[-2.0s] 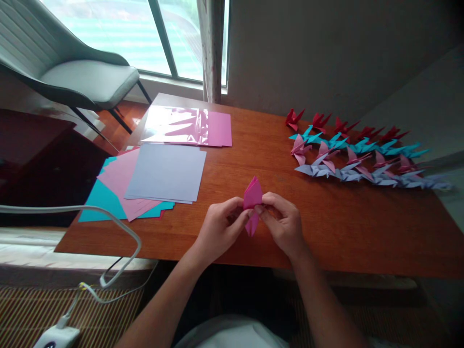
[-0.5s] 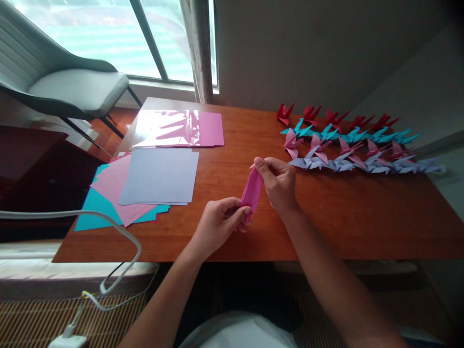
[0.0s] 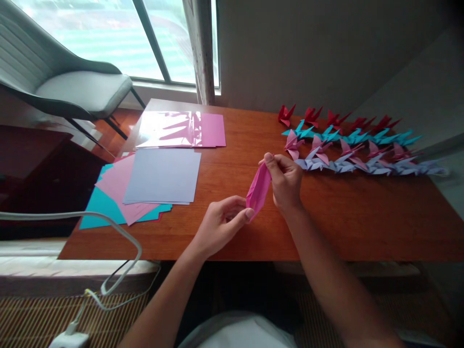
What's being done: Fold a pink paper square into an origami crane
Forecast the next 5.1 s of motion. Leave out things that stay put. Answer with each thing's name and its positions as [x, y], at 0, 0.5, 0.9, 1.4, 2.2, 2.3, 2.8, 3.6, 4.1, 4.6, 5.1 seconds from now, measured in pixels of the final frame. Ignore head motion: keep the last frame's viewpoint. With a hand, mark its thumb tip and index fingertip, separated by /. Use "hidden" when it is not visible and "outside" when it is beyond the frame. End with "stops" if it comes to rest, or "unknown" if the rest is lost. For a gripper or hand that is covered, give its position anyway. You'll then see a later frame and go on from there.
folded pink origami paper: [258, 190] [242, 196] [244, 182] [246, 180] [236, 195] [234, 194] [234, 191] [234, 190] stops
left hand: [256, 213]/[254, 214] [253, 211]/[245, 213] [249, 203]/[247, 210] [246, 202]/[246, 208] [236, 195]/[245, 204] [236, 195]/[244, 202] [240, 196]/[246, 200] [241, 197]/[245, 202] [239, 198]/[246, 199] [237, 197]/[244, 197] [237, 196]/[244, 193]
right hand: [264, 155]/[258, 169] [246, 171]/[243, 181] [249, 168]/[249, 182] [253, 165]/[253, 179] [235, 187]/[237, 195] [235, 187]/[234, 188] [239, 184]/[236, 160] [234, 196]/[230, 182] [234, 196]/[228, 191] [232, 197]/[220, 193] [230, 198]/[222, 193]

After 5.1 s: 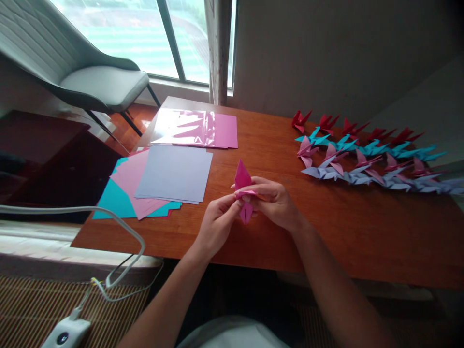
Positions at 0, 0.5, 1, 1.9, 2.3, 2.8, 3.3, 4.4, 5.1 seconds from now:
folded pink origami paper: [244, 191] [244, 192] [240, 191] [235, 188] [238, 192] [235, 191] [240, 193] [238, 193] [235, 188]
left hand: [250, 201]/[256, 198] [245, 199]/[253, 196] [242, 197]/[249, 195] [232, 192]/[239, 199] [249, 201]/[251, 191] [247, 199]/[247, 195] [241, 196]/[250, 192] [238, 195]/[244, 199] [239, 191]/[248, 190]
right hand: [243, 201]/[234, 196] [243, 200]/[234, 195] [245, 200]/[230, 194] [245, 200]/[237, 198] [248, 191]/[244, 191] [244, 196]/[238, 196] [248, 189]/[243, 189] [244, 200]/[236, 199] [249, 190]/[243, 187]

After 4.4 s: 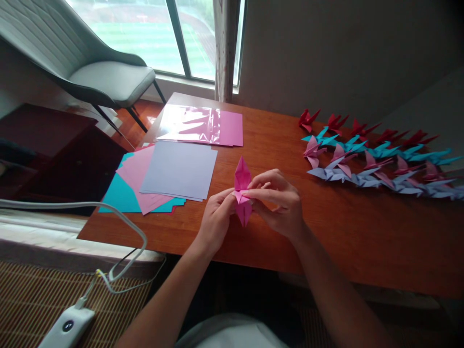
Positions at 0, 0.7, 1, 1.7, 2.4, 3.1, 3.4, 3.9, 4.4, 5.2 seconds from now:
folded pink origami paper: [243, 191] [240, 186] [245, 186] [246, 185] [246, 182] [240, 183] [239, 181] [240, 181] [241, 183] [244, 182]
left hand: [243, 193]/[249, 198] [244, 190]/[254, 189] [250, 193]/[255, 194] [252, 196]/[252, 192] [251, 195]/[255, 188] [247, 192]/[250, 187] [249, 194]/[252, 187] [249, 193]/[252, 188] [248, 193]/[253, 190] [243, 194]/[246, 189]
right hand: [249, 199]/[241, 198] [255, 189]/[248, 186] [248, 189]/[248, 189] [249, 189]/[250, 194] [254, 184]/[259, 190] [246, 191]/[252, 202] [247, 191]/[255, 202] [247, 192]/[256, 203] [251, 186]/[251, 192] [254, 186]/[254, 192]

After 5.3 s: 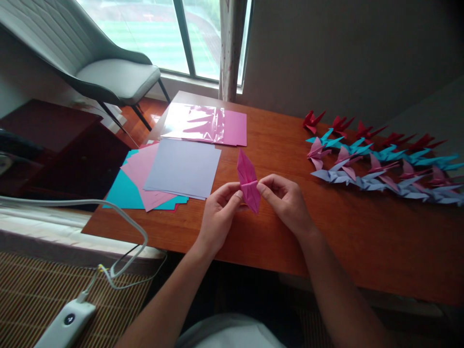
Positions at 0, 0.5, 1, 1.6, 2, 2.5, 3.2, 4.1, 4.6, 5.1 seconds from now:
left hand: [246, 192]/[250, 188] [249, 192]/[248, 187] [242, 190]/[247, 187] [253, 197]/[251, 188] [253, 197]/[251, 189] [254, 198]/[249, 192] [258, 201]/[251, 196] [258, 203]/[252, 195] [255, 196]/[254, 197] [253, 193]/[252, 197]
right hand: [257, 186]/[257, 193] [256, 188]/[255, 195] [253, 188]/[255, 194] [253, 188]/[253, 194] [252, 189]/[252, 194] [254, 189]/[252, 195] [250, 193]/[252, 193] stops

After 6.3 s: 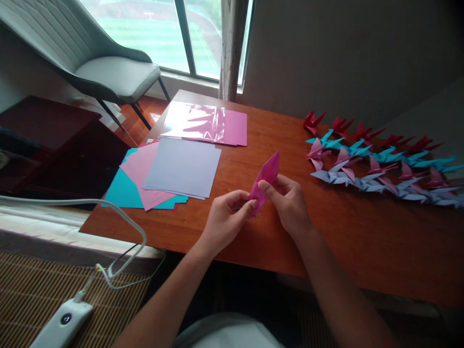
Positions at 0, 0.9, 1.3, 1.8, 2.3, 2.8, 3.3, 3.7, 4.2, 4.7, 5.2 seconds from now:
folded pink origami paper: [265, 182] [262, 173] [261, 173] [270, 177] [264, 172] [259, 175] [258, 181] [258, 183] [258, 191] [253, 200] [252, 199]
left hand: [262, 202]/[259, 207] [259, 200]/[259, 202] [258, 197]/[257, 199] [255, 199]/[260, 201] [250, 188]/[252, 185] [259, 186]/[253, 182] [257, 187]/[254, 188] [260, 189]/[260, 189] [260, 191]/[263, 188] [255, 189]/[256, 193] [254, 187]/[257, 190]
right hand: [259, 183]/[259, 190] [270, 177]/[269, 195] [266, 178]/[265, 195] [260, 191]/[258, 172] [261, 183]/[261, 181] [258, 183]/[256, 180] [259, 182]/[257, 182] [258, 184]/[257, 184] [258, 187]/[247, 179] [255, 191]/[244, 187] [257, 191]/[243, 183]

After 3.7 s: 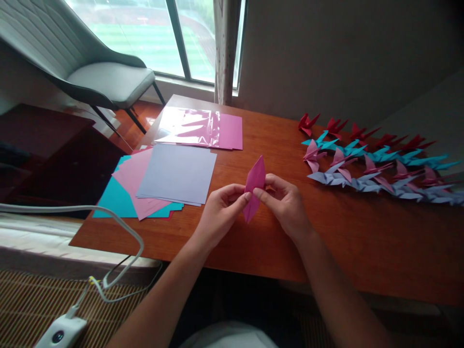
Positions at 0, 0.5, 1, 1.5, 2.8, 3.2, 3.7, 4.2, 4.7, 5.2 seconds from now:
folded pink origami paper: [254, 189] [255, 197] [249, 206] [249, 205] [250, 195] [249, 196] stops
right hand: [254, 190]/[253, 189] [253, 192]/[243, 185] [251, 197]/[239, 193] [253, 197]/[238, 189] [255, 189]/[253, 185] [253, 190]/[253, 187] [253, 189]/[255, 189] stops

